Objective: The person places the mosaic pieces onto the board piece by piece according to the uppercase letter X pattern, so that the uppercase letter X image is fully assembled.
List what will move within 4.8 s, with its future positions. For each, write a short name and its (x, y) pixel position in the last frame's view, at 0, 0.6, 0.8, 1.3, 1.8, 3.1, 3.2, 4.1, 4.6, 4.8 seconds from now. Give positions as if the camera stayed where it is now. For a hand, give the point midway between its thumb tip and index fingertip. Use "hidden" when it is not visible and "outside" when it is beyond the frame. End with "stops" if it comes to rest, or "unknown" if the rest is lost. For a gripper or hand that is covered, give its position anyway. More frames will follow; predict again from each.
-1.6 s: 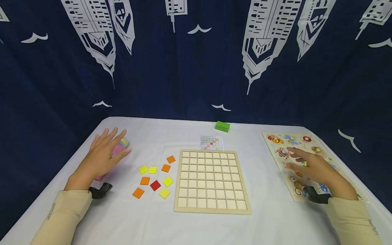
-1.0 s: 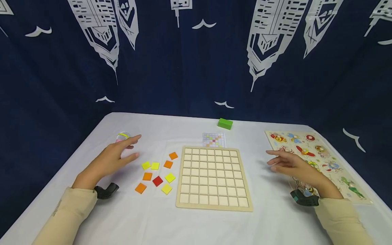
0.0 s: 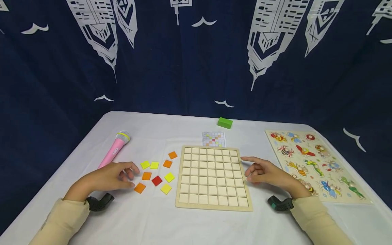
orange square mosaic tile: (140, 188) (140, 188) (140, 188) (143, 188) (149, 184) (178, 160) (179, 159) (189, 155) (193, 155) (194, 156)
left hand: (140, 182) (141, 190) (141, 191) (145, 190) (151, 186) (178, 162) (180, 160) (191, 155) (196, 156) (196, 156)

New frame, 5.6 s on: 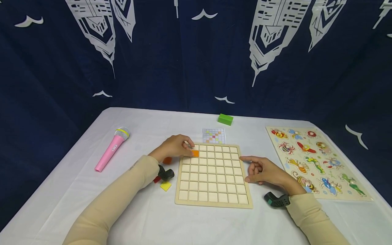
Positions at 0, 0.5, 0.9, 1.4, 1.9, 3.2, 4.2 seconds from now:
yellow square mosaic tile: (154, 162) (154, 162) (154, 162) (154, 162) (155, 162) (172, 150) (196, 145)
left hand: (197, 152) (186, 146) (173, 147) (162, 160) (157, 163) (174, 151) (199, 146)

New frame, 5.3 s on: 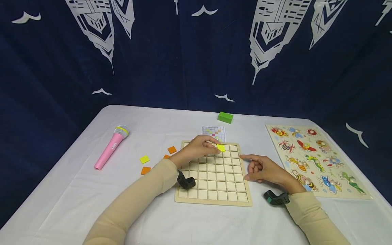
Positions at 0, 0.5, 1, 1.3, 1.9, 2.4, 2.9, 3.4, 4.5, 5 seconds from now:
yellow square mosaic tile: (221, 148) (226, 149) (227, 151) stops
left hand: (225, 148) (230, 149) (231, 152) (232, 153) (230, 154) (230, 153) (229, 152) (213, 150) (181, 140) (175, 147)

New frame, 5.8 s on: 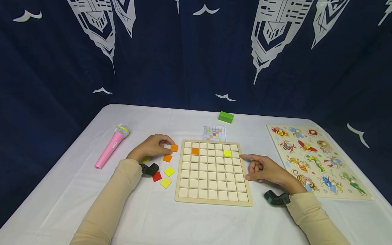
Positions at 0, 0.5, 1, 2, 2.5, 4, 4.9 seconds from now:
orange square mosaic tile: (175, 148) (177, 145) (183, 147) (196, 153) (201, 157) stops
left hand: (177, 149) (181, 147) (186, 149) (198, 154) (204, 158) (200, 156) (182, 162)

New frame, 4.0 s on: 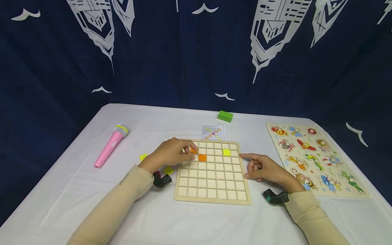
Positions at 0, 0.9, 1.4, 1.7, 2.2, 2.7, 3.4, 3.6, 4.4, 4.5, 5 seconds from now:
yellow square mosaic tile: (168, 170) (168, 170) (168, 170) (168, 170) (168, 170) (171, 166) (178, 163) (181, 162) (204, 155) (206, 154) (212, 151)
left hand: (199, 156) (182, 161) (173, 170) (171, 169) (170, 170) (171, 168) (177, 165) (182, 164) (205, 155) (207, 155) (214, 152)

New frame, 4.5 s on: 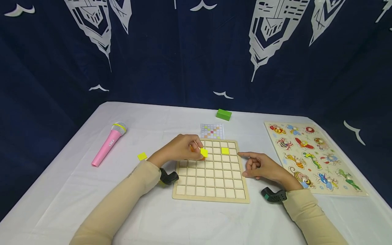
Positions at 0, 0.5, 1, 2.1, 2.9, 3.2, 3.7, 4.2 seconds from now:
yellow square mosaic tile: (204, 152) (211, 150) (215, 154) (218, 156) stops
left hand: (206, 153) (213, 150) (218, 154) (221, 158) (217, 152) (214, 150) (198, 154) (174, 163)

